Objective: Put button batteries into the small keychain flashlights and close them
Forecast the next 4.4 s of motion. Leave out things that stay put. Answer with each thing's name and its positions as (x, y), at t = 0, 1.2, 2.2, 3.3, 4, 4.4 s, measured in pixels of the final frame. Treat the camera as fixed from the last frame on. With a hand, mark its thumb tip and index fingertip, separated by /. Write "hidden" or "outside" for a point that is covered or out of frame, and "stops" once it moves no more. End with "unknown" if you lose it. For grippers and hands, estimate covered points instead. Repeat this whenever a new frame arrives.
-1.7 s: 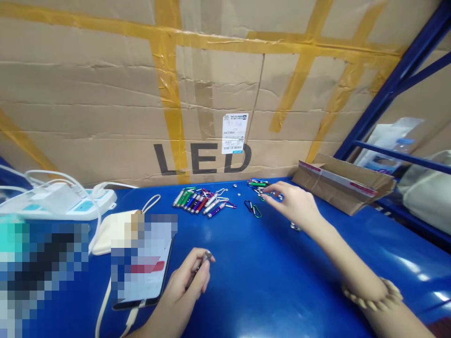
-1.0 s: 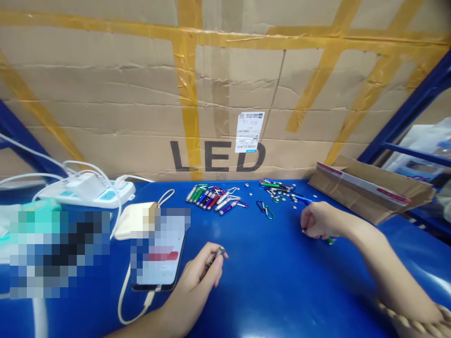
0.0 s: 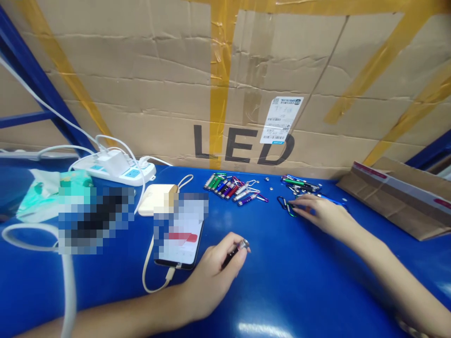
black keychain flashlight: (233, 253) (234, 254) (236, 255) (240, 256) (249, 278) (248, 273)
silver flashlight end cap: hidden hidden (272, 215) (255, 251) (259, 278) (258, 272)
left hand: (245, 246)/(249, 256) (247, 249)/(250, 259) (248, 248)/(252, 259) (249, 254)/(257, 265) (248, 277)/(253, 284) (250, 272)/(255, 284)
right hand: (295, 207)/(288, 204) (306, 206)/(299, 205) (275, 216)/(271, 218) (254, 250)/(254, 251) (261, 276)/(267, 297) (252, 277)/(262, 298)

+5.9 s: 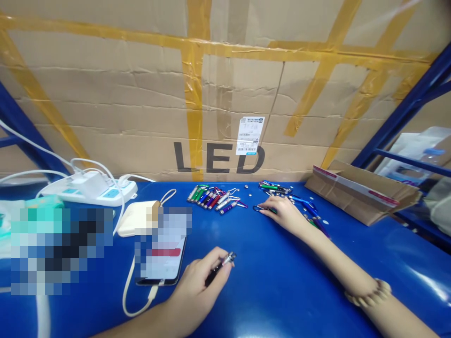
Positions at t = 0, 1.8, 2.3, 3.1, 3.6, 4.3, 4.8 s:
black keychain flashlight: (219, 269) hidden (208, 269) (217, 275) (217, 273) (221, 265) (221, 264)
silver flashlight end cap: (232, 256) hidden (213, 260) (223, 274) (224, 261) (226, 259) (227, 258)
black carabiner clip: (258, 208) (223, 259) (220, 264) (229, 271) (230, 252) (231, 248) (233, 250)
right hand: (260, 209)/(257, 207) (228, 271)/(219, 251) (221, 273)/(215, 268) (223, 271)/(225, 278) (233, 250)/(229, 265) (233, 249)/(236, 271) (227, 258)/(249, 278)

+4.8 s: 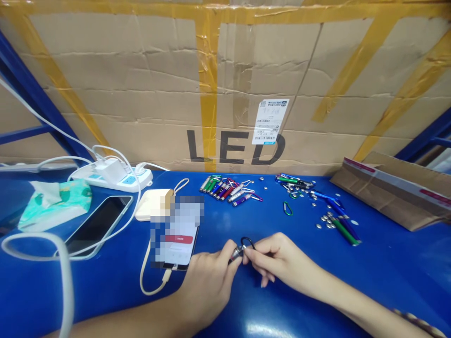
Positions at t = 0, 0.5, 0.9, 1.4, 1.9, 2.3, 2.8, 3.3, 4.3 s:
black keychain flashlight: (233, 256) (222, 256) (221, 255) (221, 259) (223, 263) (224, 262) (232, 260) (234, 254) (239, 202)
silver flashlight end cap: (240, 251) (231, 248) (230, 247) (230, 251) (234, 255) (231, 251) (236, 253) (241, 251) hidden
black carabiner clip: (248, 245) (240, 265) (241, 260) (245, 266) (247, 267) (258, 241) (245, 250) (248, 243) (257, 197)
left hand: (231, 255)/(236, 263) (239, 249)/(228, 271) (237, 247)/(224, 264) (236, 252)/(220, 268) (238, 255)/(220, 271) (242, 259)/(227, 270) (233, 260)/(238, 266) (234, 254)/(239, 251) (231, 261)/(243, 251)
right hand: (241, 252)/(264, 274) (234, 267)/(246, 288) (238, 253)/(248, 275) (238, 271)/(247, 277) (240, 269)/(248, 287) (253, 244)/(265, 266) (243, 252)/(253, 272) (243, 247)/(238, 238) (247, 222)/(242, 211)

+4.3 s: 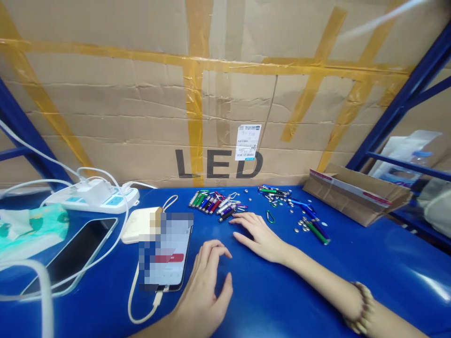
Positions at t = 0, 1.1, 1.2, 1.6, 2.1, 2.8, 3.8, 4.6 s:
black keychain flashlight: hidden (284, 199) (285, 199) (262, 197) (226, 254) (218, 256) (223, 267) (219, 264)
left hand: (222, 272)/(232, 261) (222, 270)/(234, 261) (222, 271)/(234, 261) (227, 267)/(234, 254) (226, 254)/(232, 255) (225, 256)/(233, 252) (230, 267)/(239, 262) (232, 264)/(237, 259)
right hand: (235, 233)/(230, 224) (284, 201)/(280, 198) (283, 201)/(280, 199) (268, 200)/(266, 197) (234, 256)/(231, 252) (275, 203)/(272, 202) (275, 205)/(271, 204) (271, 204)/(269, 203)

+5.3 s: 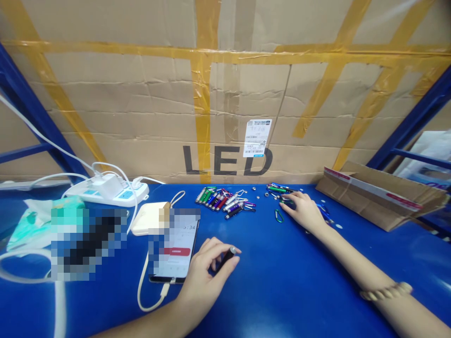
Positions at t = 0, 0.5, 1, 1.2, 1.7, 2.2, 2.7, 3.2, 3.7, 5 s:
silver button battery: hidden hidden hidden hidden hidden (277, 200) (278, 203) (239, 244) (236, 250) hidden
left hand: (236, 254)/(243, 255) (235, 254)/(242, 257) (235, 254)/(241, 258) (235, 254)/(241, 258) (235, 254)/(241, 258) (239, 259)/(242, 259) (237, 255)/(243, 259) (237, 254)/(244, 254) (238, 253)/(246, 256) (233, 244)/(239, 254)
right hand: (281, 202)/(282, 198) (281, 202)/(280, 202) (288, 201)/(283, 198) (282, 201)/(278, 195) (283, 202)/(280, 198) (278, 200)/(279, 202) (278, 201)/(281, 203) (241, 243)/(238, 242) (242, 254)/(235, 256) (273, 205)/(267, 203)

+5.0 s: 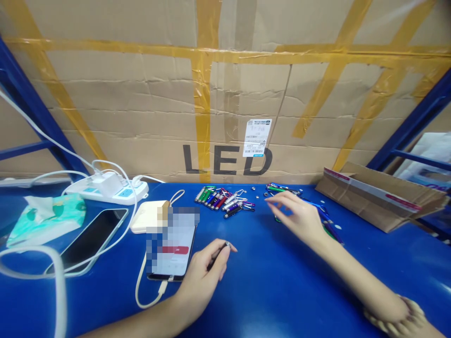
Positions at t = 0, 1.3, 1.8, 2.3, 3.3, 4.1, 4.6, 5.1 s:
silver button battery: hidden hidden hidden (276, 208) (235, 251) hidden hidden hidden
left hand: (231, 243)/(237, 253) (232, 247)/(238, 257) (232, 247)/(237, 256) (233, 250)/(238, 257) (235, 256)/(241, 256) (235, 254)/(241, 257) stops
right hand: (271, 205)/(266, 203) (278, 204)/(273, 198) (278, 204)/(277, 206) (275, 206)/(277, 208) (239, 255)/(235, 255) (241, 258)/(234, 251) (260, 210)/(261, 195) (259, 207)/(259, 198)

